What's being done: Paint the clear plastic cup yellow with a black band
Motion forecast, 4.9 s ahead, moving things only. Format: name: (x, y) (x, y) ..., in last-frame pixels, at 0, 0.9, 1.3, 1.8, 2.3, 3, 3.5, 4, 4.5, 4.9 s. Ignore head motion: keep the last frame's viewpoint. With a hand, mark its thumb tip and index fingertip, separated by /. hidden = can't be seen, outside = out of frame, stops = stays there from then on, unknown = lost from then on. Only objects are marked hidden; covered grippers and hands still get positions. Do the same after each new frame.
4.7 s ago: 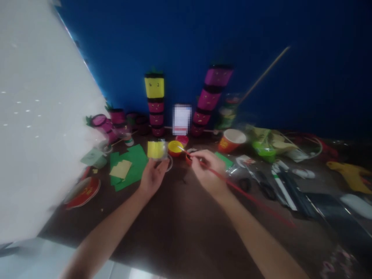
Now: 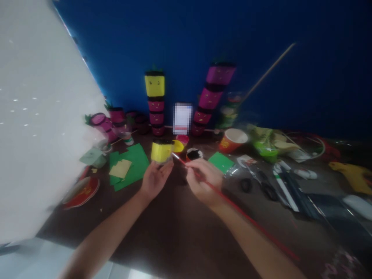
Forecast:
long red paintbrush: (222, 196) (220, 202) (220, 203) (220, 205) (219, 204) (220, 207) (218, 208) (218, 208) (219, 208) (216, 202)
right hand: (190, 168)/(185, 169) (185, 174)/(180, 175) (186, 172)/(180, 172) (188, 170)/(182, 167) (187, 173)/(181, 172) (185, 176)/(180, 178) (184, 176)/(179, 176) (184, 175)/(179, 176) (185, 174)/(180, 175) (187, 170)/(182, 168)

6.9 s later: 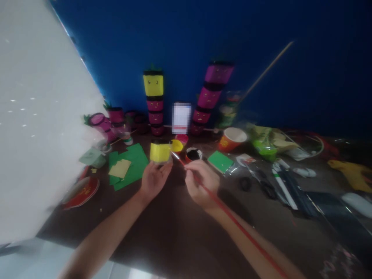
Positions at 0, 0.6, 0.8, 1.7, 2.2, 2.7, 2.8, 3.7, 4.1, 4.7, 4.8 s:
long red paintbrush: (220, 204) (221, 204) (217, 200) (212, 205) (209, 206) (215, 202) (216, 199) (219, 201) (220, 205) (216, 200) (216, 201)
right hand: (190, 171)/(185, 170) (190, 172)/(183, 170) (187, 169)/(182, 164) (183, 171)/(178, 171) (182, 172)/(177, 169) (183, 171)/(178, 168) (186, 168)/(180, 163) (186, 170)/(180, 167) (185, 173)/(179, 172) (187, 167)/(181, 164) (186, 168)/(181, 164)

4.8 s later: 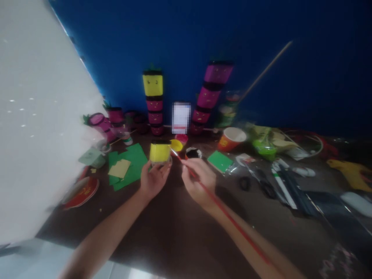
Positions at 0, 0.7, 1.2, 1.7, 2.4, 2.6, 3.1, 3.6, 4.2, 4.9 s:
long red paintbrush: (215, 200) (216, 201) (215, 201) (221, 204) (214, 201) (219, 185) (224, 154) (225, 154) (202, 150) (210, 147)
left hand: (152, 160)/(162, 160) (153, 160)/(162, 160) (153, 160)/(163, 160) (153, 160)/(162, 159) (151, 159)/(157, 158) (150, 158)/(157, 157) (153, 156)/(159, 151) (156, 159)/(159, 151) (148, 156)/(160, 153) (150, 156)/(160, 154)
right hand: (186, 167)/(180, 163) (187, 168)/(181, 165) (187, 168)/(181, 165) (186, 171)/(180, 170) (185, 169)/(179, 166) (192, 158)/(188, 155) (191, 146)/(188, 147) (194, 146)/(190, 146) (184, 147)/(182, 148) (187, 145)/(185, 148)

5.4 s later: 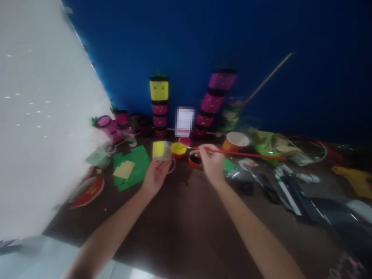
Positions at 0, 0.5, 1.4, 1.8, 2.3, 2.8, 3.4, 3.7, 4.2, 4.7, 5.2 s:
long red paintbrush: (231, 153) (234, 173) (227, 183) (227, 184) (228, 187) (229, 189) (228, 190) (227, 192) (229, 195) (224, 196) (224, 188)
left hand: (155, 158)/(164, 157) (159, 160)/(166, 159) stops
right hand: (199, 146)/(198, 148) (197, 156)/(195, 154) (193, 162)/(189, 162) (194, 161)/(191, 159) (195, 163)/(190, 162) (193, 164)/(189, 167) (192, 165)/(188, 167) (195, 163)/(189, 163) (191, 167)/(187, 170) (190, 168)/(185, 172) (191, 166)/(187, 163)

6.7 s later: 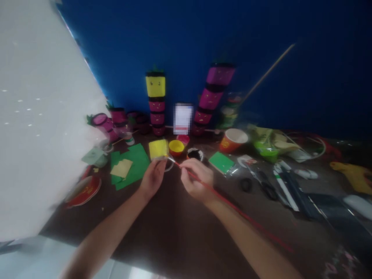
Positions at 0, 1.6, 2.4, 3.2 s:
long red paintbrush: (219, 195) (221, 196) (219, 208) (221, 196)

